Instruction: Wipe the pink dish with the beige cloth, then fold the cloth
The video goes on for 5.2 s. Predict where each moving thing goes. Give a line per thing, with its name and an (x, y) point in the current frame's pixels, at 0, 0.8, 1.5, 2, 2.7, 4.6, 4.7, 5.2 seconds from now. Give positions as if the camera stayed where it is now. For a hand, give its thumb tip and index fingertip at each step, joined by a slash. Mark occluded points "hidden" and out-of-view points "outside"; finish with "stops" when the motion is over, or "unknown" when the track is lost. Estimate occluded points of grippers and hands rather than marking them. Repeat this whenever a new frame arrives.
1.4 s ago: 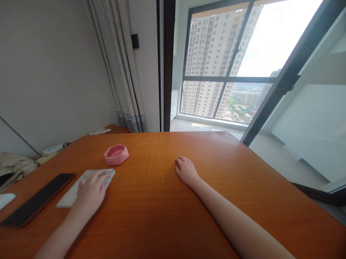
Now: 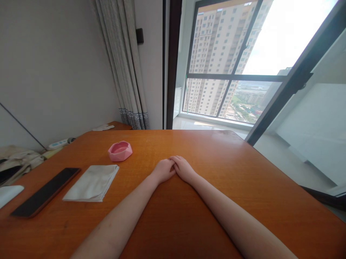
pink dish: (120, 151) (120, 151) (120, 151) (120, 151) (125, 147) (172, 159) (170, 154) (170, 154)
beige cloth: (93, 183) (93, 183) (93, 183) (93, 183) (93, 183) (117, 179) (132, 180) (172, 172)
left hand: (174, 168)/(176, 165) (174, 168)/(177, 165) (174, 168)/(177, 165) (143, 149)/(144, 143) (131, 152)/(128, 152) (118, 168)/(117, 156) (130, 169)/(130, 155) (164, 163)/(164, 152)
right hand: (174, 164)/(168, 160) (174, 163)/(168, 160) (174, 164)/(168, 160) (173, 163)/(170, 159) (174, 160)/(171, 154) (177, 157)/(177, 149) (176, 156)/(177, 147) (172, 166)/(168, 164)

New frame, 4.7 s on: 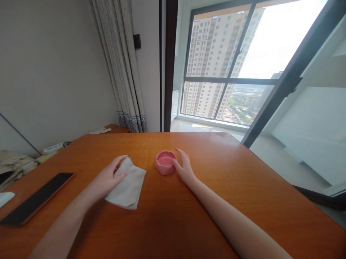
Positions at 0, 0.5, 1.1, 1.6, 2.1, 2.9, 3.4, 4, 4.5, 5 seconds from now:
pink dish: (166, 163) (166, 163) (161, 160) (161, 155) (158, 159) (158, 158) (155, 160) (159, 160) (157, 159) (158, 157)
beige cloth: (127, 185) (166, 176) (167, 163) (165, 162) (160, 168) (163, 170) (159, 174) stops
left hand: (126, 173)/(126, 159) (160, 167)/(160, 156) (161, 169)/(158, 156) (160, 167)/(153, 154) (153, 160)/(150, 153) (158, 164)/(154, 152) (155, 162)/(153, 152) (158, 165)/(156, 155) (155, 161)/(151, 154) (158, 165)/(154, 153)
right hand: (172, 160)/(173, 150) (168, 169)/(164, 168) (165, 176)/(166, 167) (164, 170)/(163, 170) (158, 177)/(158, 178) (159, 171)/(157, 171) (157, 176)/(155, 176) (159, 175)/(158, 177) stops

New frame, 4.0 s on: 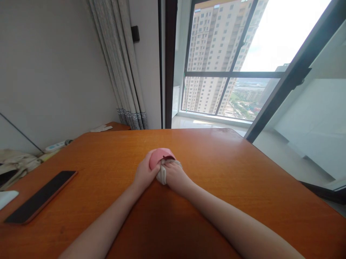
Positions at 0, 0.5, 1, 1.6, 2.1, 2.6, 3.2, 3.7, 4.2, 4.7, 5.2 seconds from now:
pink dish: (161, 157) (160, 155) (160, 154) (158, 156) (158, 155) (157, 158) (160, 159) (156, 157) (156, 164) (154, 159) (156, 163)
beige cloth: (163, 172) (161, 171) (163, 170) (162, 173) (163, 173) (162, 177) (166, 174) (160, 177) (178, 164) (163, 162) (165, 167)
left hand: (160, 162)/(158, 151) (157, 158)/(153, 151) (160, 161)/(156, 150) (158, 162)/(154, 150) (159, 164)/(156, 152) (159, 165)/(158, 150) (161, 165)/(158, 151) (157, 161)/(156, 150) (153, 156)/(154, 153) (151, 153)/(154, 152) (154, 156)/(159, 155)
right hand: (161, 172)/(160, 173) (161, 172)/(161, 175) (162, 172)/(162, 175) (162, 173)/(163, 176) (162, 172)/(161, 174) (161, 174)/(160, 175) (163, 172)/(162, 171) (162, 175)/(161, 175) (168, 167)/(167, 161) (168, 174)/(158, 160) (166, 174)/(160, 167)

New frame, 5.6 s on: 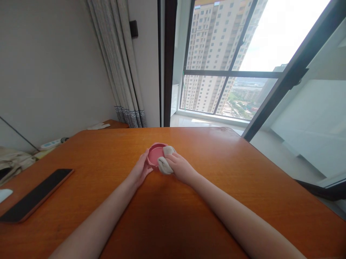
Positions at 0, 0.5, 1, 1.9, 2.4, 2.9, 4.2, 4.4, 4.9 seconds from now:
right hand: (165, 167)/(163, 166) (163, 166)/(163, 167) (163, 165)/(161, 164) (160, 169)/(159, 169) (159, 174)/(156, 164) (162, 176)/(157, 167) (164, 171)/(161, 166) (166, 169)/(163, 167) (163, 171)/(160, 164)

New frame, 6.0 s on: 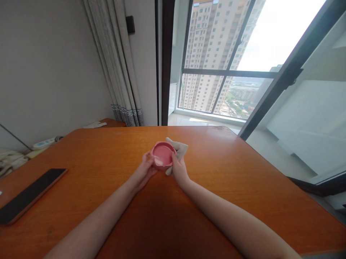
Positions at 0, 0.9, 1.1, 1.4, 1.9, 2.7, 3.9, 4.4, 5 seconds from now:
pink dish: (163, 155) (156, 154) (161, 156) (156, 161) (157, 163) (152, 161) (156, 164) (156, 157) (154, 157)
beige cloth: (178, 151) (171, 152) (174, 149) (170, 151) (168, 152) (166, 154) (168, 154) stops
left hand: (154, 155)/(156, 149) (150, 153)/(152, 147) (150, 151)/(155, 149) (151, 154)/(152, 149) (154, 156)/(157, 154) (148, 152)/(150, 151) (150, 155)/(153, 151) (149, 154)/(150, 149) (145, 151)/(150, 149)
right hand: (171, 151)/(171, 143) (169, 151)/(166, 146) (169, 150)/(167, 146) (166, 153)/(163, 148) (167, 152)/(163, 147) (162, 158)/(163, 145) (165, 154)/(162, 148) (167, 156)/(168, 144) (165, 157)/(166, 146)

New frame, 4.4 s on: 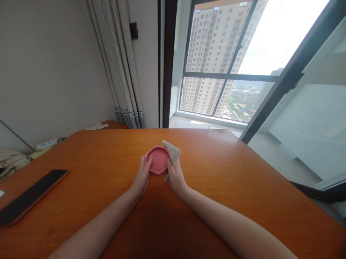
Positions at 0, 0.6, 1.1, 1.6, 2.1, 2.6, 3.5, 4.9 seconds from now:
beige cloth: (172, 155) (171, 156) (171, 155) (165, 164) (168, 161) (173, 156) (170, 165) (166, 177)
left hand: (151, 156)/(152, 152) (146, 153)/(151, 151) (148, 155)/(151, 152) (146, 155)/(150, 152) (146, 154)/(149, 154) (154, 159)/(157, 159) (150, 155)/(150, 152) (151, 156)/(151, 151)
right hand: (169, 159)/(170, 147) (166, 160)/(167, 148) (167, 160)/(167, 149) (166, 158)/(162, 154) (166, 156)/(163, 154) (171, 154)/(166, 152) (169, 155)/(165, 153) (171, 151)/(169, 144)

